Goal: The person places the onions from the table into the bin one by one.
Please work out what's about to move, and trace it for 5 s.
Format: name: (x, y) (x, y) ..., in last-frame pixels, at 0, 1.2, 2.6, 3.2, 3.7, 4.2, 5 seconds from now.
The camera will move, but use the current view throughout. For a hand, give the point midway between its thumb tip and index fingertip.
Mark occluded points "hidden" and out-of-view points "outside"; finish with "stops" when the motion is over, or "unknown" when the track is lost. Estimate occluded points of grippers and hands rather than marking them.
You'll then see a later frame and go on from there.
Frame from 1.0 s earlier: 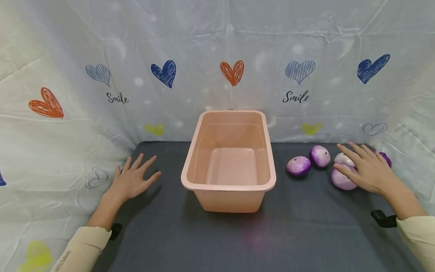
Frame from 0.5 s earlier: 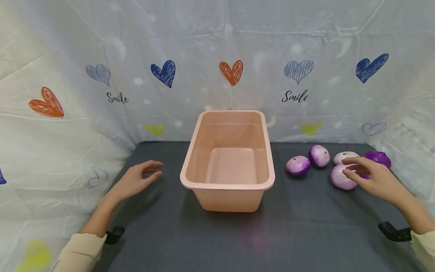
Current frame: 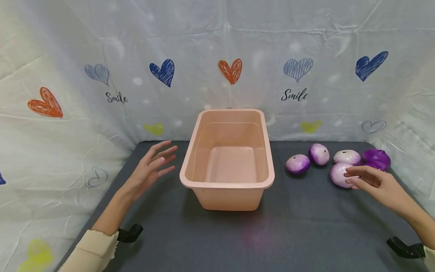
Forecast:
dark purple onion: (371, 173) (371, 173) (371, 173) (372, 174) (376, 170) (352, 157) (318, 144)
left hand: (158, 150) (182, 160) stops
right hand: (332, 175) (353, 182) (356, 169) (353, 170) (356, 164) (336, 155) (306, 142)

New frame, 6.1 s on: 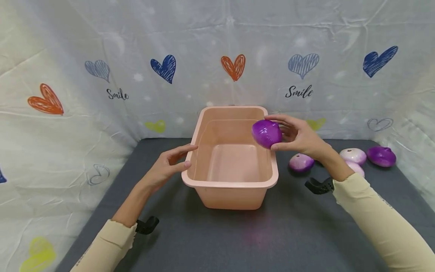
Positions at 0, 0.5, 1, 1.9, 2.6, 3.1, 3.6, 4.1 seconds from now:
dark purple onion: (266, 134) (223, 180) stops
large pale lilac onion: (356, 170) (356, 170) (356, 170) (356, 170) (356, 170) (356, 170) (348, 172) (345, 172)
right hand: (254, 134) (260, 137) (299, 148) (337, 165) (348, 169) (340, 170) (331, 170) (328, 170)

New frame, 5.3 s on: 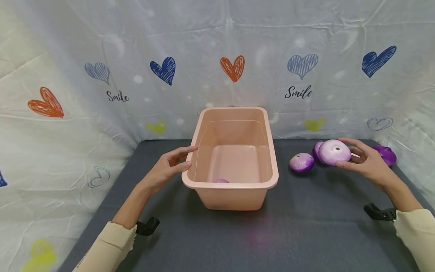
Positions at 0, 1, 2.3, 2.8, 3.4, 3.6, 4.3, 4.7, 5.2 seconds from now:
large pale lilac onion: (334, 153) (303, 130) (263, 139) (218, 163) stops
right hand: (320, 150) (291, 129) (259, 131) (276, 134) (302, 148) (309, 151) (319, 163) (310, 164) (300, 160)

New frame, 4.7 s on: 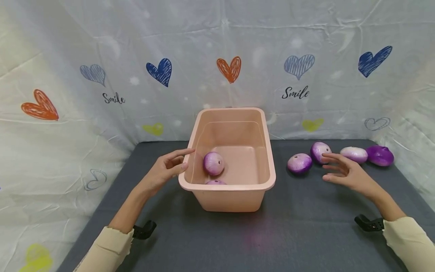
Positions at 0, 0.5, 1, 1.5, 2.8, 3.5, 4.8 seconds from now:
purple and white onion: (300, 164) (300, 164) (300, 164) (299, 163) (317, 164) (307, 153) (269, 136)
right hand: (308, 165) (297, 161) (289, 160) (283, 161) (302, 160) (293, 147) (256, 133)

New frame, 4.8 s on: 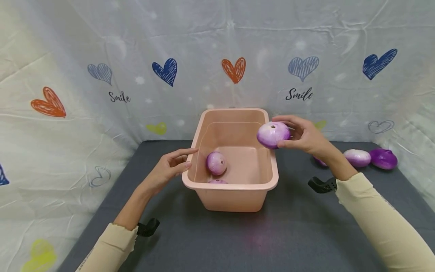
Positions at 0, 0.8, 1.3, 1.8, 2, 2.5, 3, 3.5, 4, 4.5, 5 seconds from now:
purple and white onion: (273, 135) (250, 179) stops
purple and white onion: (322, 162) (322, 162) (322, 162) (322, 162) (322, 162) (322, 162) (322, 162) (325, 155) (326, 156) (332, 152) (329, 151)
right hand: (260, 133) (256, 132) (281, 140) (306, 148) (312, 151) (318, 151) (311, 149) (304, 150) (307, 151) (315, 146) (313, 145)

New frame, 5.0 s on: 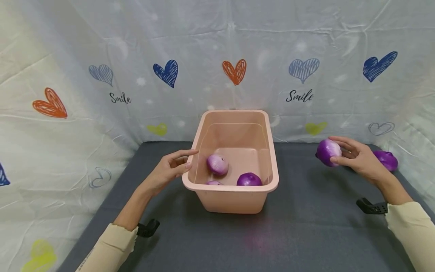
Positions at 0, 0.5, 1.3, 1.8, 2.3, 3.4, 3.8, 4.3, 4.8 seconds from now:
purple and white onion: (329, 153) (309, 141) (276, 132) (241, 181) stops
right hand: (313, 147) (294, 136) (263, 128) (252, 130) (272, 136) (326, 150) (346, 152) (353, 157) (346, 155)

